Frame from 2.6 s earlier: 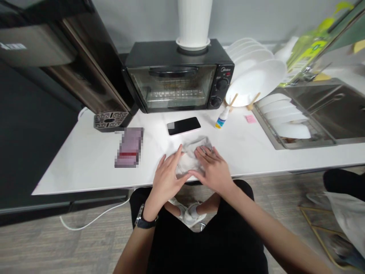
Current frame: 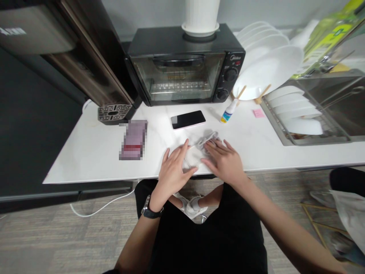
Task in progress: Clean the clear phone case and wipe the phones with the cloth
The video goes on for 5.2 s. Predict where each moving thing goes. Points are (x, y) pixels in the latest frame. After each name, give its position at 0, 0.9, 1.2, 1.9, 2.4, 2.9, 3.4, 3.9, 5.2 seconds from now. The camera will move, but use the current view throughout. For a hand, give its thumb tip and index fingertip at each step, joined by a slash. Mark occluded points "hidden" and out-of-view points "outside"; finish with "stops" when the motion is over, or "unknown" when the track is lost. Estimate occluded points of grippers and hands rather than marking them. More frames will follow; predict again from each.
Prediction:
light grey cleaning cloth: (206, 145) (210, 149) (192, 155) (219, 149) (216, 148) (214, 150) (211, 150) (214, 148) (193, 154)
right hand: (208, 161)/(205, 148) (213, 167)/(206, 157) (197, 177)/(192, 161) (218, 163)/(211, 153) (220, 163)/(212, 153) (219, 165)/(211, 156) (216, 165)/(208, 157) (215, 162)/(208, 154) (196, 171)/(189, 159)

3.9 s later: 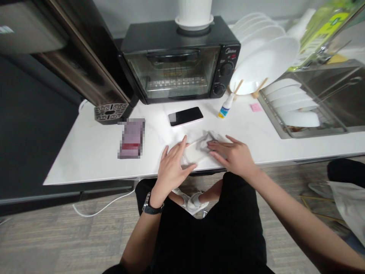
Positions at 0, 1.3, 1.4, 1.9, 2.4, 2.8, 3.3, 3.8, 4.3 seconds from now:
light grey cleaning cloth: (211, 143) (191, 150) (196, 146) (193, 148) (188, 155) (212, 149) (212, 144) (196, 147) (193, 150)
right hand: (213, 157)/(205, 149) (194, 166)/(187, 155) (204, 159)/(197, 147) (197, 167)/(189, 154) (198, 180)/(188, 162) (219, 170)/(209, 155) (218, 162)/(209, 148) (204, 164)/(197, 150) (197, 174)/(189, 157)

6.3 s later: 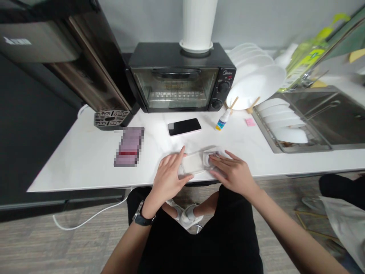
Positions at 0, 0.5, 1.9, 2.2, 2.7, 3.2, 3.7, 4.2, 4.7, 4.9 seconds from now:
light grey cleaning cloth: (210, 158) (212, 155) (188, 163) (210, 158) (212, 154) (208, 153) (195, 156) (190, 158) (187, 163) (212, 155)
right hand: (215, 172)/(208, 160) (214, 169)/(208, 158) (194, 180)/(188, 166) (214, 174)/(207, 162) (216, 169)/(210, 156) (212, 168)/(206, 155) (202, 171)/(196, 157) (197, 177)/(190, 162) (194, 184)/(188, 167) (213, 169)/(207, 158)

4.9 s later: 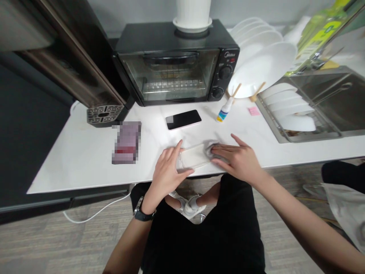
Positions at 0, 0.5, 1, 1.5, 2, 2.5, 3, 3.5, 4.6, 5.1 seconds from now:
light grey cleaning cloth: (214, 151) (208, 149) (198, 153) (187, 161) (206, 166) (215, 157) (194, 158) (186, 164) (245, 144) (189, 159)
left hand: (193, 170)/(186, 142) (193, 169)/(188, 142) (194, 170)/(191, 142) (193, 172)/(189, 143) (194, 173)/(191, 145) (194, 174)/(190, 147) (193, 174)/(188, 148) (194, 173)/(192, 148) (195, 164)/(196, 152) (187, 168)/(192, 166)
right hand: (215, 165)/(208, 153) (214, 166)/(205, 152) (208, 172)/(198, 156) (198, 189)/(186, 168) (218, 191)/(205, 173) (225, 177)/(214, 159) (206, 177)/(196, 160) (195, 189)/(185, 170) (257, 150)/(251, 147) (202, 174)/(189, 173)

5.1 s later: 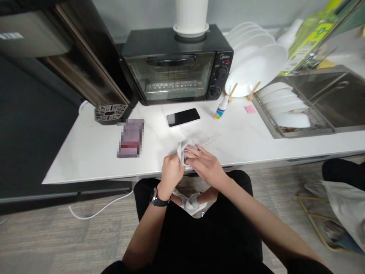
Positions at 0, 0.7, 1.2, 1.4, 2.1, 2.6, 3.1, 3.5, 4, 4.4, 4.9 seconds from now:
light grey cleaning cloth: (186, 150) (204, 143) (206, 140) (208, 136) (197, 147) (205, 137) (215, 130) (199, 143) (200, 146) (193, 149) (191, 149)
clear phone case: (200, 145) (194, 150) (197, 149) (197, 148) (203, 144) (199, 146) (202, 143) (202, 143) (199, 149) (200, 146) (198, 145)
left hand: (185, 159)/(190, 158) (186, 160)/(192, 154) (187, 159)/(193, 153) (187, 158)/(194, 152) (189, 158)/(193, 156) (190, 155)/(194, 149) (191, 156)/(194, 149) (189, 157)/(192, 155) (188, 159)/(191, 155) stops
right hand: (198, 163)/(187, 162) (205, 159)/(199, 156) (204, 159)/(202, 159) (205, 157)/(204, 157) (201, 165)/(198, 165) (208, 153)/(204, 154) (213, 151)/(209, 153) (201, 162)/(199, 162) (201, 164)/(199, 163) (198, 168)/(197, 168) (197, 169)/(192, 167)

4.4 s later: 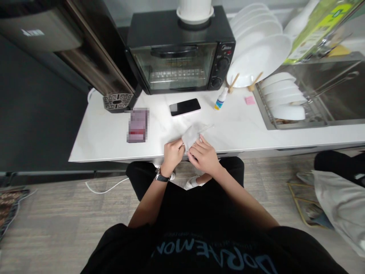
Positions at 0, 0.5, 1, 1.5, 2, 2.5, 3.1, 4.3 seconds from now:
light grey cleaning cloth: (191, 137) (189, 136) (200, 131) (212, 127) (214, 127) (208, 130) (187, 146) (208, 131)
right hand: (195, 152)/(194, 152) (193, 152)/(190, 151) (198, 150)/(194, 148) (203, 147)/(200, 146) (204, 147)/(202, 147) (201, 148)/(198, 148) (192, 158)/(190, 159) (202, 147)/(200, 147)

